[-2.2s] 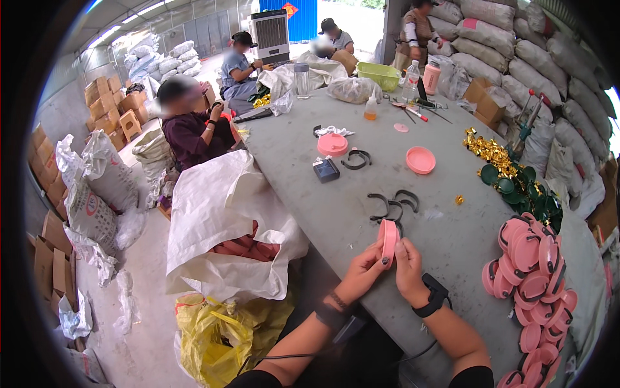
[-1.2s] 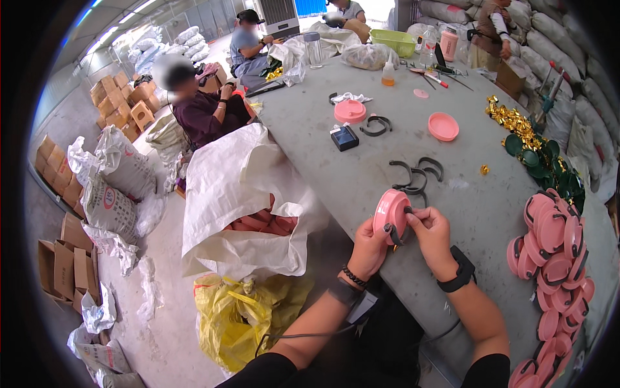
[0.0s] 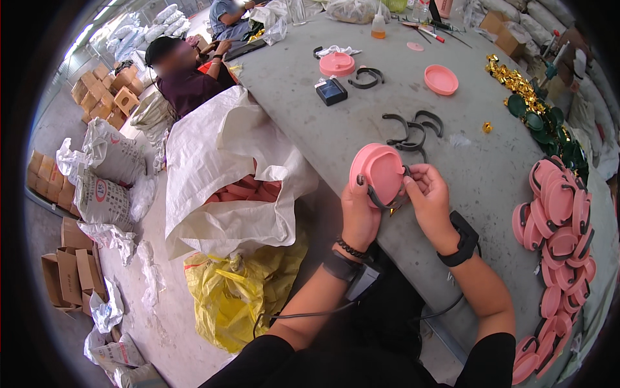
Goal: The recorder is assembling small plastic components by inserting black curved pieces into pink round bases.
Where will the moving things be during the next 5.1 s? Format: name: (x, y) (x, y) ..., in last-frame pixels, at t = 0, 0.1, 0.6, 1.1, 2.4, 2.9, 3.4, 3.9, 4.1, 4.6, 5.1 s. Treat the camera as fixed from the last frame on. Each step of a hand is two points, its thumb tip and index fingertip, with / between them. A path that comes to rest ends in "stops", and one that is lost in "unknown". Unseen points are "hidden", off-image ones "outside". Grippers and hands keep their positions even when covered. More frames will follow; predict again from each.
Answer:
pink round lid: (378, 175) (381, 176) (380, 172) (395, 182) (590, 199) (591, 204) stops
black curved handle: (379, 200) (381, 201) (380, 200) (406, 203) (597, 204) (596, 214) stops
pink round lid: (441, 80) (441, 80) (441, 80) (441, 80) (441, 80) (441, 80) (441, 80) (441, 80) (440, 79) (440, 74) (377, 155)
black curved handle: (420, 152) (420, 152) (420, 152) (420, 152) (420, 152) (420, 152) (428, 155) (474, 148) (467, 151) (466, 149) (450, 178)
left hand: (358, 175)/(377, 161) (362, 175)/(380, 164) (354, 166)/(377, 157) (386, 178)/(397, 183) (394, 184)/(407, 183) (400, 188)/(408, 188) (387, 155)/(396, 154) (445, 83)/(436, 75) (436, 93)/(431, 76) (433, 67)/(426, 70) (345, 153)/(362, 159)
right hand: (405, 180)/(407, 173) (408, 179)/(409, 173) (404, 185)/(409, 172) (394, 207)/(418, 213) (603, 201)/(605, 197) (497, 166)/(498, 152) (414, 161)/(424, 155) (437, 143)/(442, 148) (427, 143)/(431, 150) (425, 142)/(431, 148) (413, 174)/(423, 173)

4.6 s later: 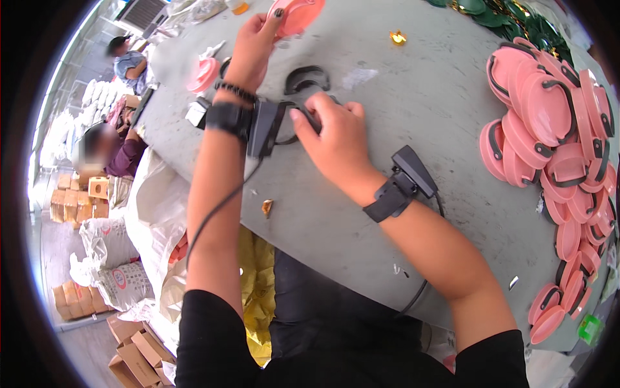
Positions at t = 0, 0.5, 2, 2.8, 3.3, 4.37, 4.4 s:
pink round lid: (295, 14) (242, 172) (245, 235) (239, 218) (252, 223) (246, 227) (245, 228)
black curved handle: (312, 118) (261, 206) (230, 244) (217, 240) (250, 263) (246, 273) (245, 274)
left hand: (274, 14)/(279, 20) (213, 190)/(237, 180) (220, 220)/(237, 212) (251, 228)/(264, 206) (262, 244)/(270, 232) (240, 248)/(244, 211) (240, 247)/(245, 210)
right hand: (294, 118)/(308, 118) (280, 178)/(289, 171) (273, 259)/(278, 250) (262, 240)/(268, 228) (270, 200)/(268, 191) (269, 204)/(261, 190) (270, 205)/(261, 191)

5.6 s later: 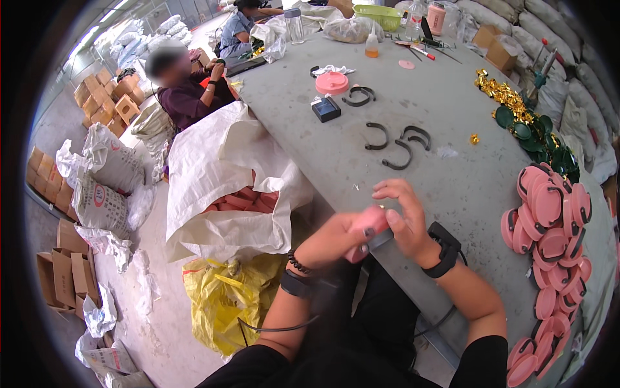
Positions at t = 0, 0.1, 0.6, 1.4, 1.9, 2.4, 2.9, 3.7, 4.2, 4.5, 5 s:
pink round lid: (367, 230) (376, 236) (480, 173) hidden hidden hidden hidden hidden hidden hidden hidden
black curved handle: (381, 238) (386, 237) (485, 165) hidden hidden hidden hidden hidden hidden hidden hidden
stack of pink round lids: hidden hidden hidden hidden hidden hidden hidden (269, 186) (279, 176) (395, 185) (432, 177)
left hand: (374, 233)/(384, 238) (380, 237)/(390, 241) (339, 192)/(351, 196) (244, 183)/(251, 185) (266, 194)/(259, 191) (284, 194)/(274, 183) (290, 191)/(282, 182) (274, 190)/(263, 175) (279, 202)/(261, 181) (388, 191)/(385, 171) (413, 182)/(398, 149)
right hand: (386, 210)/(384, 198) (388, 207)/(380, 197) (511, 157)/(497, 146) (597, 228)/(591, 229) (604, 218)/(608, 219) (538, 202)/(538, 190) (386, 220)/(385, 215) (386, 229)/(385, 225) (385, 214)/(383, 208) (435, 171)/(424, 158) (453, 172)/(454, 163)

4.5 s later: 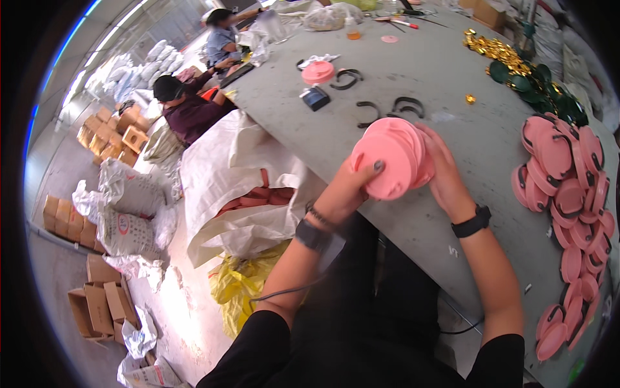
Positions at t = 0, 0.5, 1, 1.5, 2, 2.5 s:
stack of pink round lids: (391, 158) (431, 145) stops
small gold plastic piece: (386, 182) (389, 175) (391, 169) stops
left hand: (381, 165)/(379, 147) (412, 153)/(392, 123) (274, 204)/(267, 200) (321, 176)/(308, 166) (302, 174)/(285, 167) (301, 164)/(286, 156)
right hand: (429, 138)/(418, 127) (453, 136)/(454, 127) (444, 145)/(449, 126) stops

